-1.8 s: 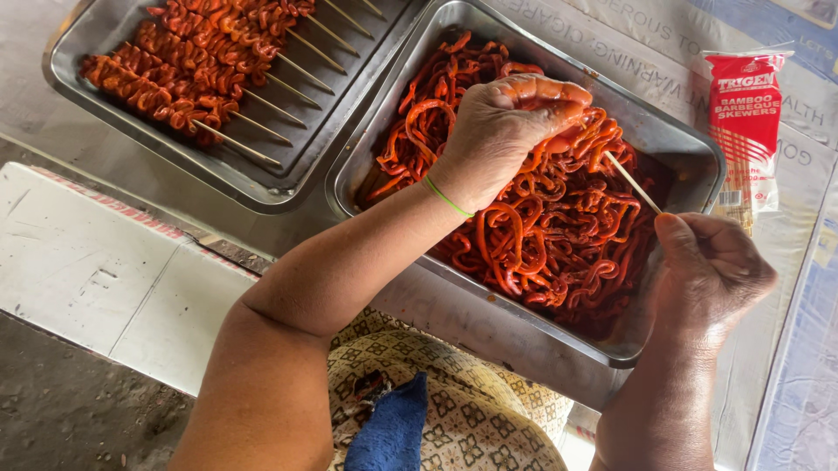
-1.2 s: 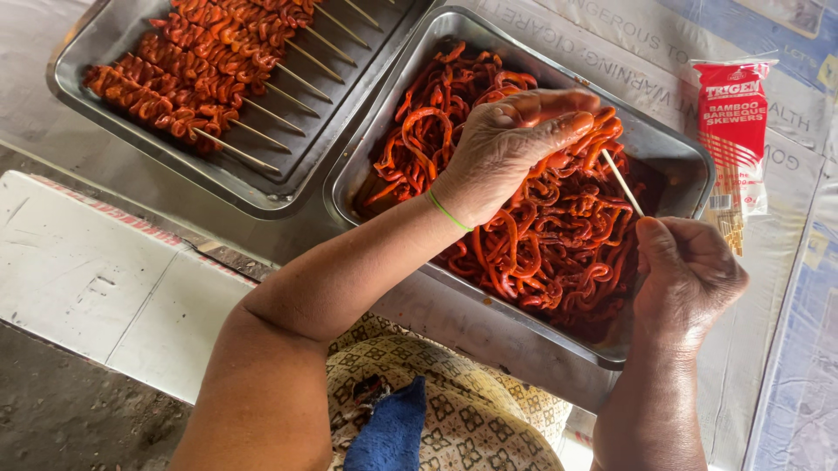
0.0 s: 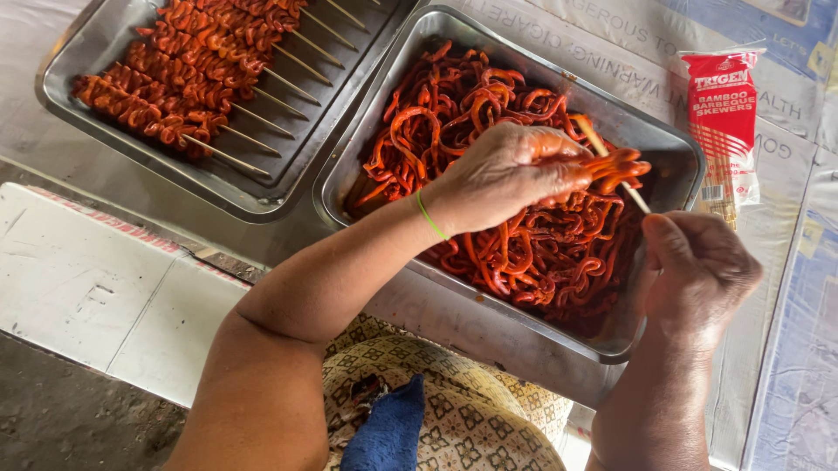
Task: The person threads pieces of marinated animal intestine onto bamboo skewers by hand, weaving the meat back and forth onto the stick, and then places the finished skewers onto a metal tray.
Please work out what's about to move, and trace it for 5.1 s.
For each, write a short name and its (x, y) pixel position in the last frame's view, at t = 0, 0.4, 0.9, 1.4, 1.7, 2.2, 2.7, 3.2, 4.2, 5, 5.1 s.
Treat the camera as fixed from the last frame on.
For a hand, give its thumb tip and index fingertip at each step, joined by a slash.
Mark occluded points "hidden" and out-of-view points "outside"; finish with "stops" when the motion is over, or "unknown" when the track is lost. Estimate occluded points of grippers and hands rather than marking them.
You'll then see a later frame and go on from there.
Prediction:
bamboo skewer: (618, 173) (610, 179) (621, 178) (602, 167) (624, 159) (612, 175) (612, 175) (595, 161) (609, 172) (597, 168) (592, 174)
red marinated intestine strand: (613, 170) (604, 172) (616, 173) (597, 161) (615, 152) (605, 166) (602, 164) (586, 150) (598, 160) (586, 156) (583, 162)
left hand: (582, 179)/(588, 174) (557, 127)/(569, 124) (555, 123)/(566, 119) (564, 137)/(570, 129) (568, 148)/(582, 142) (552, 118)/(564, 116) (550, 120)/(562, 113) (569, 135)/(586, 129) (549, 118)/(560, 110) (577, 134)/(585, 113) (580, 147)/(592, 129)
right hand: (653, 223)/(655, 226) (657, 229)/(670, 229) (668, 227)/(687, 227) (637, 220)/(648, 222) (653, 217)/(659, 218) (662, 230)/(679, 227) (662, 227)/(677, 224) (627, 217)/(631, 208) (647, 229)/(661, 222) (624, 223)/(638, 218) (621, 224)/(630, 218)

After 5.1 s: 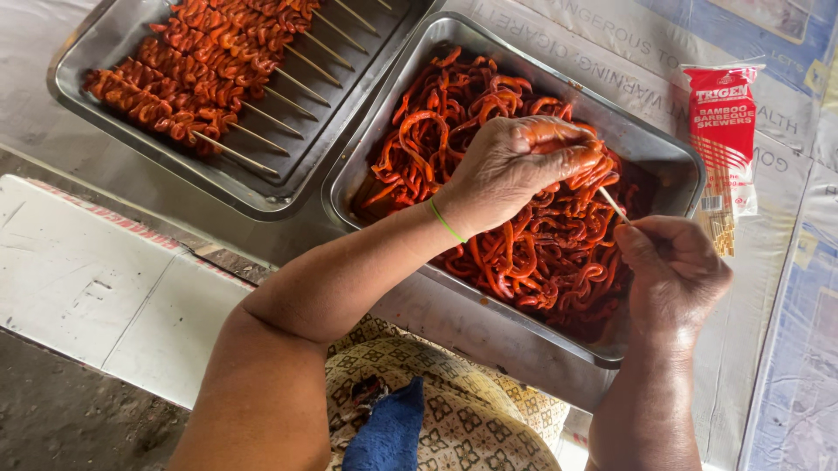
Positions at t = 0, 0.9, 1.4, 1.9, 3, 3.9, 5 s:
bamboo skewer: (596, 181) (586, 169) (597, 167) (586, 169) (569, 172) (716, 138) (721, 131)
red marinated intestine strand: (589, 169) (583, 158) (595, 161) (596, 195) (591, 195) (710, 158) (712, 165)
red marinated intestine strand: hidden hidden hidden hidden hidden (516, 135) (498, 155)
left hand: (586, 154)/(598, 137) (601, 174)/(607, 162) (596, 183)/(596, 178) (602, 182)/(611, 176) (604, 219)/(602, 204) (509, 137)/(516, 142) (582, 49)/(569, 53)
right hand: (624, 231)/(633, 225) (610, 229)/(607, 225) (617, 233)/(613, 230) (612, 231)/(610, 229) (613, 234)/(613, 226) (697, 212)/(691, 220) (705, 215)/(700, 218)

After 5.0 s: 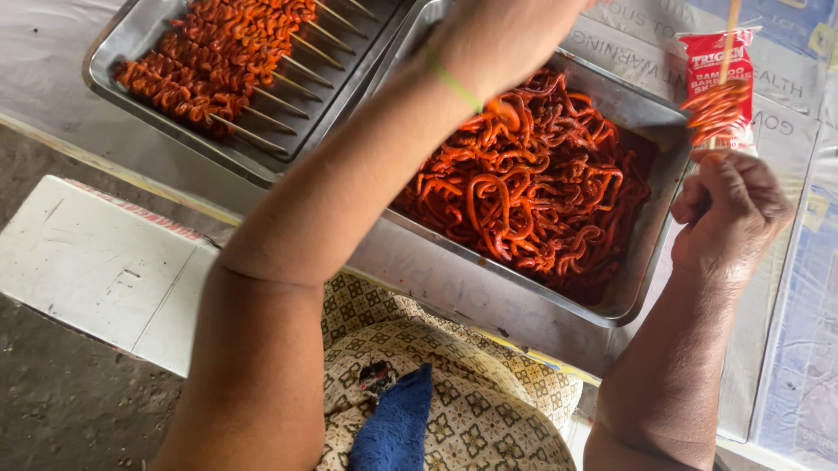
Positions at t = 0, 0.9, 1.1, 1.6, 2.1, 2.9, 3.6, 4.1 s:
bamboo skewer: (724, 76) (601, 118) (599, 118) (607, 113) (634, 105) (608, 120) (624, 122) (615, 128)
red marinated intestine strand: (716, 111) (616, 138) (614, 136) (616, 134) (643, 134) (623, 138) (642, 148) (635, 146)
red marinated intestine strand: (504, 115) (537, 76) (535, 76) (560, 64) (581, 73) (570, 76) (591, 93) (574, 90)
left hand: (582, 1)/(569, 8) (551, 43)/(561, 36) (552, 44)/(561, 40) (560, 48)/(578, 46) (566, 70)/(575, 69) (556, 56)/(565, 45) (571, 85)/(574, 87) (553, 58)/(563, 58)
right hand: (712, 163)/(707, 167) (644, 166)/(645, 166) (643, 165)/(644, 166) (642, 165)/(638, 169) (658, 165)/(660, 167) (646, 171)/(653, 171) (658, 173)/(666, 166) (655, 181)/(665, 176)

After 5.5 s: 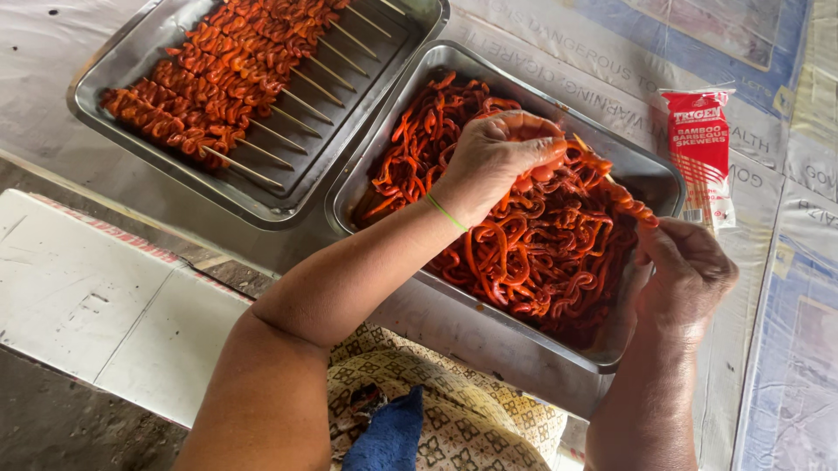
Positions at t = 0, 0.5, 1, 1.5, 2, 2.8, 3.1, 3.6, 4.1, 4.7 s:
bamboo skewer: (610, 181) (604, 182) (594, 183) (612, 178) (606, 188) (598, 184) (594, 183) (611, 177) (594, 186) (590, 181)
red marinated intestine strand: (630, 204) (622, 200) (609, 203) (631, 202) (626, 208) (616, 206) (609, 203) (622, 200) (611, 205) (604, 201)
left hand: (556, 141)/(558, 138) (545, 126)/(555, 121) (556, 139)/(564, 132) (573, 164)/(581, 159) (554, 138)/(564, 140) (546, 132)/(556, 124) (560, 142)/(573, 146) (556, 155)/(570, 138) (550, 132)/(558, 125) (545, 134)/(552, 123)
right hand: (649, 230)/(653, 226) (644, 230)/(651, 230) (629, 229)/(640, 228) (651, 234)/(652, 230) (651, 241)/(658, 238) (640, 234)/(649, 238) (628, 229)/(637, 232) (638, 231)/(645, 230) (631, 235)/(634, 228) (621, 232)/(624, 228)

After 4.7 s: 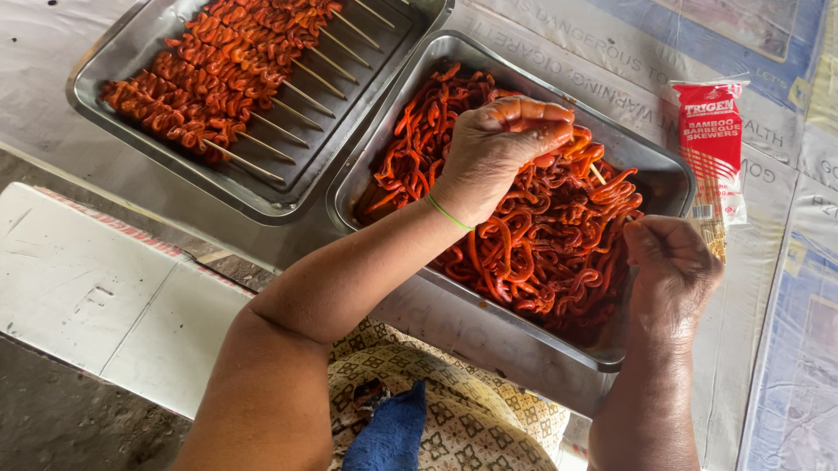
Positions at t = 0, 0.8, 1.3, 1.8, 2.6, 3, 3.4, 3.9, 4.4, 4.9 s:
bamboo skewer: (600, 177) (618, 177) (607, 185) (604, 185) (630, 172) (609, 179) (608, 181) (607, 180) (611, 183) (603, 184)
red marinated intestine strand: (614, 198) (632, 203) (625, 206) (619, 206) (640, 197) (628, 201) (626, 201) (624, 200) (627, 203) (621, 204)
red marinated intestine strand: (580, 150) (604, 160) (586, 163) (587, 164) (615, 152) (592, 157) (591, 160) (591, 157) (592, 161) (584, 160)
left hand: (554, 128)/(562, 117) (576, 156)/(585, 151) (556, 126)/(568, 124) (562, 140)/(571, 135) (572, 154)/(584, 151) (556, 130)/(570, 125) (552, 127)/(564, 118) (569, 152)/(580, 142) (552, 127)/(562, 126) (553, 127)/(559, 120)
right hand: (631, 230)/(634, 226) (647, 232)/(648, 227) (645, 234)/(657, 236) (637, 233)/(647, 228) (657, 229)/(656, 227) (648, 231)/(655, 230) (646, 233)/(654, 230) (643, 232)/(651, 229) (648, 235)/(657, 236) (640, 235)/(655, 237)

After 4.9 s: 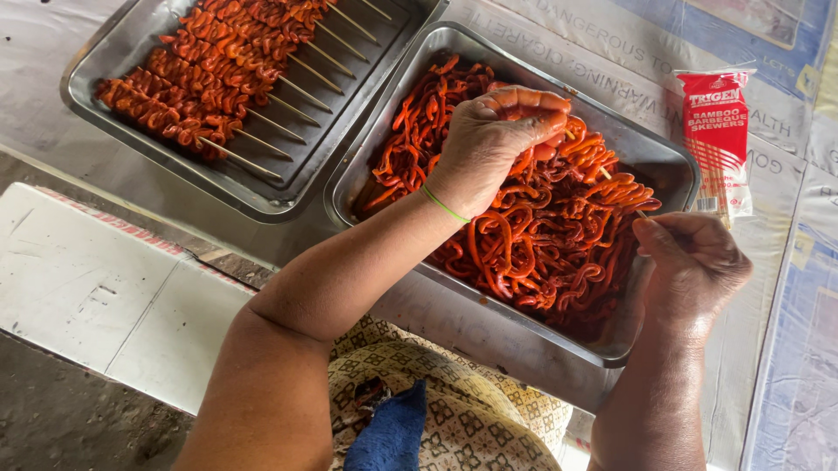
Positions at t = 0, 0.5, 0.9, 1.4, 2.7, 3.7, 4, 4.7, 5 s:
bamboo skewer: (605, 173) (600, 170) (596, 175) (599, 176) (598, 159) (619, 158) (613, 163) (601, 164) (630, 163)
red marinated intestine strand: (623, 194) (616, 190) (612, 195) (611, 198) (614, 190) (633, 187) (628, 190) (617, 192) (640, 191)
red marinated intestine strand: (585, 149) (583, 144) (575, 147) (585, 153) (588, 145) (606, 145) (598, 149) (592, 150) (618, 148)
left hand: (552, 115)/(559, 107) (566, 129)/(574, 120) (585, 170)/(592, 152) (576, 157)/(593, 145) (577, 179)/(591, 173) (523, 157)/(555, 144) (538, 120)/(556, 119) (596, 159)/(600, 146) (572, 150)/(587, 142)
right hand: (643, 225)/(659, 227) (634, 224)/(649, 222) (627, 224)/(635, 219) (629, 225)/(630, 221) (631, 222)/(634, 220) (648, 224)/(652, 222) (644, 222)/(646, 220) (634, 223)/(638, 221) (658, 222)/(656, 226)

